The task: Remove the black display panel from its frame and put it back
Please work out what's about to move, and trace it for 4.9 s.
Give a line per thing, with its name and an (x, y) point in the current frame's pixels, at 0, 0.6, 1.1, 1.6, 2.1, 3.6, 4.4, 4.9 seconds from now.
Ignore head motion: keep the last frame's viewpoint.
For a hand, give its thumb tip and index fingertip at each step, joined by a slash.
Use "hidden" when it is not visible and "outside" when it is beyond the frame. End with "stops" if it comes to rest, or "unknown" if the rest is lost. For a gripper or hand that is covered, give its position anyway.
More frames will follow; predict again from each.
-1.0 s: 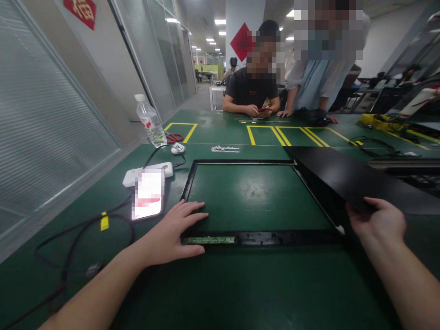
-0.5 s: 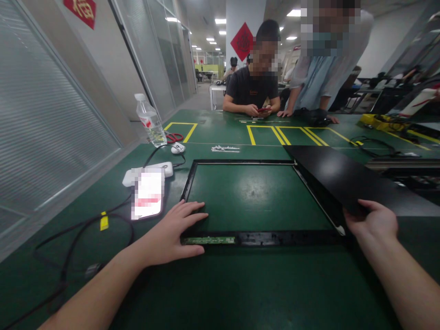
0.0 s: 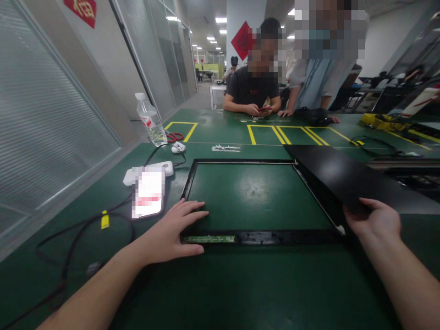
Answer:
black display panel: (359, 177) (325, 170) (276, 186) (253, 188) (241, 182) (247, 188) (249, 190) (250, 191)
left hand: (200, 249)/(209, 214) (191, 204)/(194, 190) (173, 190)/(184, 185) (169, 193)/(179, 182) (166, 193)/(176, 174) (185, 202)/(188, 185) (190, 204)/(193, 188) (190, 206)/(192, 191)
right hand: (355, 202)/(367, 196) (367, 200)/(378, 185) unknown

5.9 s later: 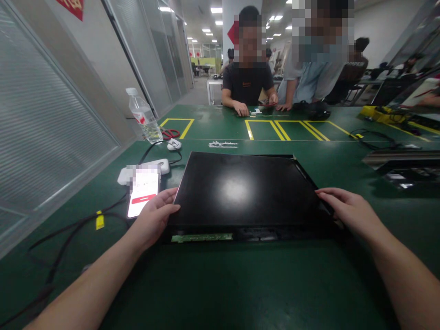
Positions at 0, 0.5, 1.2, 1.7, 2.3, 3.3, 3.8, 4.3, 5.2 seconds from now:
left hand: (187, 205)/(185, 192) (186, 207)/(183, 193) (185, 204)/(187, 187) (185, 202)/(188, 187) (187, 205)/(186, 190) (188, 208)/(188, 196) (189, 209)/(188, 197) stops

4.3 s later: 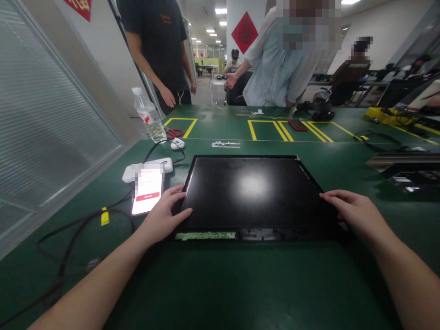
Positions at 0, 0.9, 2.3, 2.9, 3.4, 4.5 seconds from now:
left hand: (192, 207)/(191, 196) (190, 209)/(190, 199) (180, 196)/(185, 187) (180, 201)/(182, 187) (187, 199)/(186, 187) (190, 199)/(189, 189)

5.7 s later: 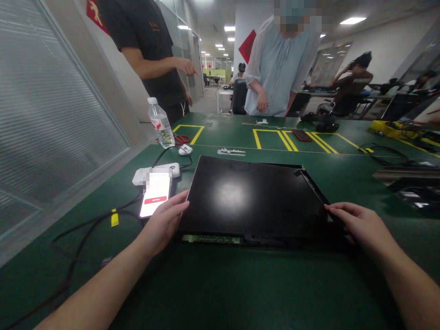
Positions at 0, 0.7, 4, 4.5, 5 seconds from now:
black display panel: (256, 197) (255, 196) hidden (372, 188) (371, 189)
left hand: (197, 201)/(201, 193) (200, 205)/(199, 194) (205, 248)/(215, 216) stops

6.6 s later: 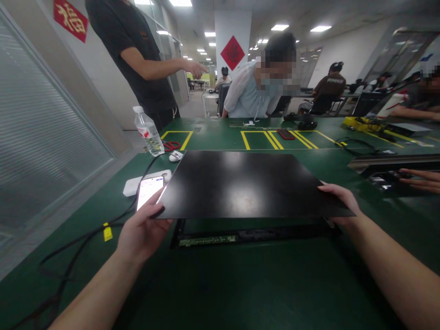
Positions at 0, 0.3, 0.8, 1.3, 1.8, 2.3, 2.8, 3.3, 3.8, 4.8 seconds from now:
black display panel: (246, 184) (237, 187) (234, 187) (239, 190) (243, 191) (244, 192) stops
left hand: (168, 203)/(170, 186) (169, 204)/(176, 182) (169, 203)/(174, 183) (179, 205)/(183, 187) (188, 208)/(190, 190) (191, 208)/(193, 191) (191, 209)/(193, 194) (192, 210)/(192, 192) (191, 211)/(193, 195) (194, 207)/(191, 193)

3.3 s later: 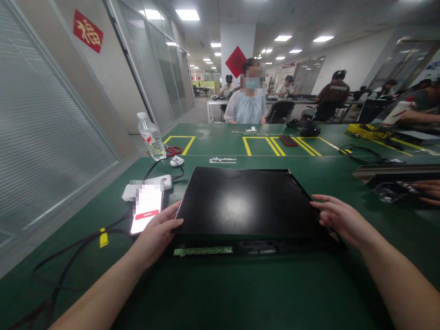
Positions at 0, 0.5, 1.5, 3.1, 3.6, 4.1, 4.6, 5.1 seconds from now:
left hand: (189, 219)/(191, 199) (188, 219)/(191, 203) (192, 215)/(190, 200) (190, 222)/(189, 211) stops
right hand: (312, 204)/(311, 198) (313, 204)/(313, 198) (313, 206)/(310, 205) (314, 207)/(311, 206) (314, 207)/(311, 207) (313, 206)/(314, 209) stops

